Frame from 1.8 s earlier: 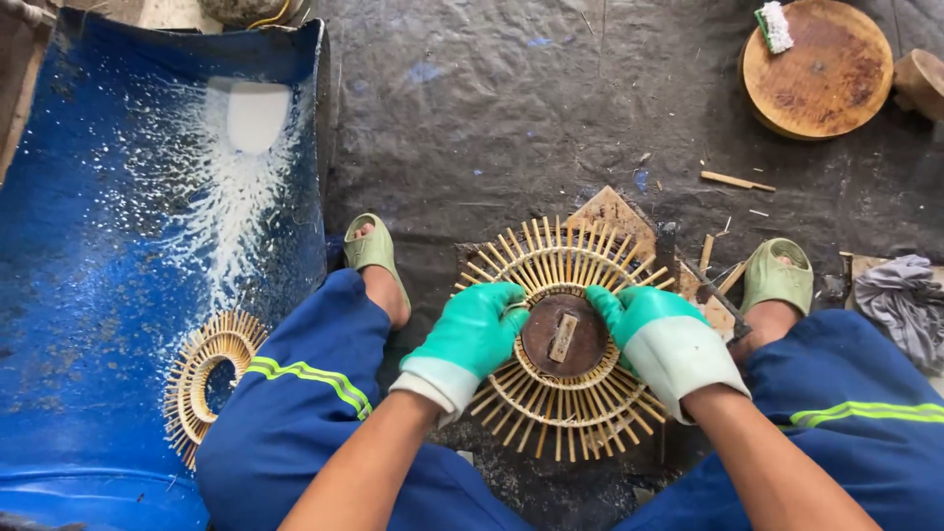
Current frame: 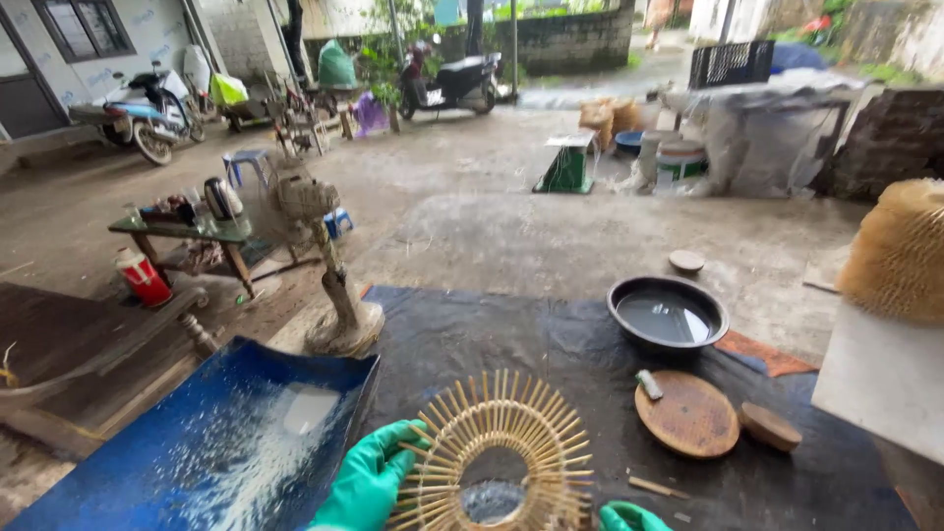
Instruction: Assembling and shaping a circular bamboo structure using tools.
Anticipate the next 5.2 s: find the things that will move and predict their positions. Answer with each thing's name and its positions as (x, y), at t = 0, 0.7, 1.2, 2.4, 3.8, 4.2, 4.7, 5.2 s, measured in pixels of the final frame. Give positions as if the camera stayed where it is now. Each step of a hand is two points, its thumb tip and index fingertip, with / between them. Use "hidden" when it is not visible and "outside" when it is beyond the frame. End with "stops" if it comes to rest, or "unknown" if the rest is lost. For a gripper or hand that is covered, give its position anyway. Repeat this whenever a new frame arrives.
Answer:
round bamboo spoke frame: (496, 475) outside outside outside outside outside outside outside
left hand: (415, 459)/(422, 431) outside outside/(459, 505) outside (442, 527)/outside outside/(443, 515) outside/(497, 499) outside/(482, 499)

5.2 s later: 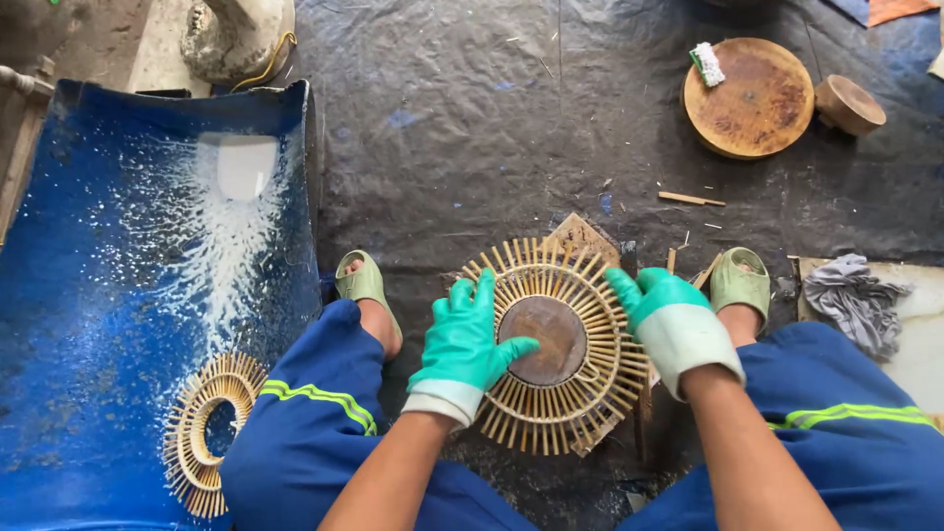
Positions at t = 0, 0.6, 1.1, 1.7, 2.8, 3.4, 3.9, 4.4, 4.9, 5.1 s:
left hand: (530, 357)/(483, 280) (504, 342)/(472, 285) (515, 347)/(478, 278) (470, 314)/(442, 282) (533, 354)/(477, 273) (471, 322)/(426, 286) (540, 352)/(493, 273) (528, 368)/(479, 288) (467, 309)/(438, 285) (454, 303)/(450, 310)
right hand: (612, 277)/(630, 306) (633, 254)/(654, 280) (612, 287)/(633, 311) (647, 300)/(668, 323) (622, 314)/(617, 306) (661, 313)/(678, 346) (600, 359)/(628, 371) (599, 308)/(618, 312) (641, 313)/(652, 350) (601, 333)/(614, 351)

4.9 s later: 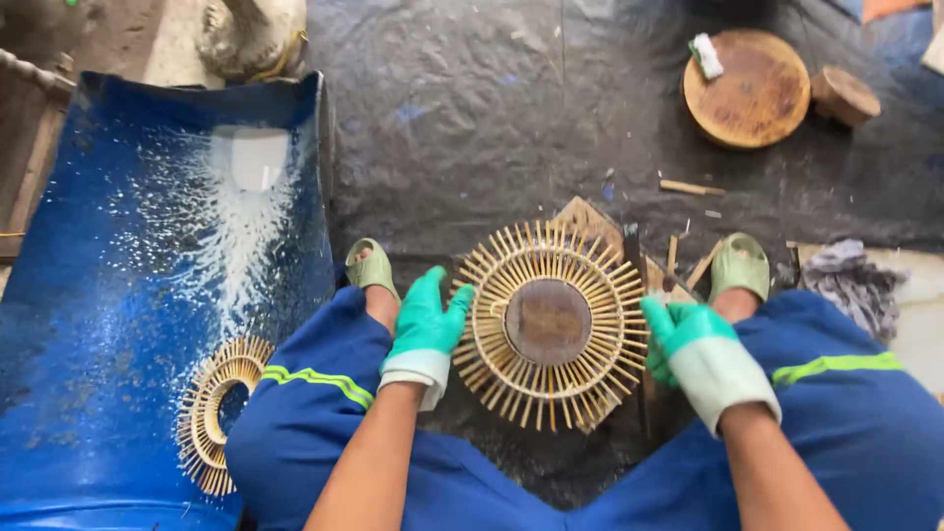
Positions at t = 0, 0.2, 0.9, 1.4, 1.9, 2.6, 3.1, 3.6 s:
round bamboo spoke frame: (549, 324) (552, 322) (641, 301) (660, 355) (651, 327) (555, 324) (545, 321) (546, 319)
dark wooden disc with handle: (547, 322) (553, 319) (598, 329) (639, 338) (628, 313) (556, 316) (550, 312) (549, 308)
long dark metal bar tool: (639, 324) (639, 324) hidden hidden hidden (717, 353) (743, 342) (830, 427)
left hand: (470, 289)/(441, 267) (457, 284)/(453, 293) (609, 360)/(615, 321) (661, 408)/(651, 321) (667, 354)/(650, 297) (578, 361)/(561, 276) (571, 349)/(574, 285) (571, 350)/(568, 282)
right hand: (641, 288)/(651, 327) (601, 308)/(614, 327) (615, 320)/(614, 334) (760, 373)/(754, 376) (711, 324)/(713, 325) (643, 327)/(654, 329) (662, 324)/(673, 329) (727, 328)/(712, 312)

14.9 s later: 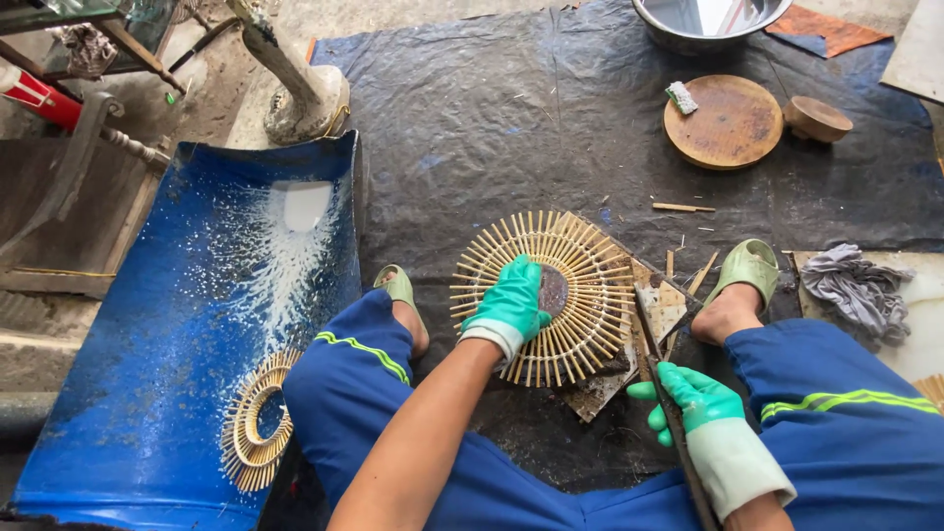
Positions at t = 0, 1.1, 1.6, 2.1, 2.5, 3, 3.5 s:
round bamboo spoke frame: (541, 296) (542, 300) (543, 300) (541, 303) (547, 293) (548, 301) (516, 244)
long dark metal bar tool: (668, 406) (672, 406) (671, 401) (663, 393) (708, 351) (619, 237) (722, 278)
left hand: (547, 318)/(536, 267) (553, 324)/(557, 280) (541, 325)/(541, 280) (533, 326)/(550, 284) (483, 296)/(466, 282) (481, 298)/(477, 290) (440, 285)/(438, 276)
right hand: (667, 380)/(654, 378) (670, 369)/(655, 368) (669, 368)/(655, 367) (664, 363)/(652, 365) (700, 331)/(694, 314) (580, 234)/(595, 226) (710, 251)/(720, 258)

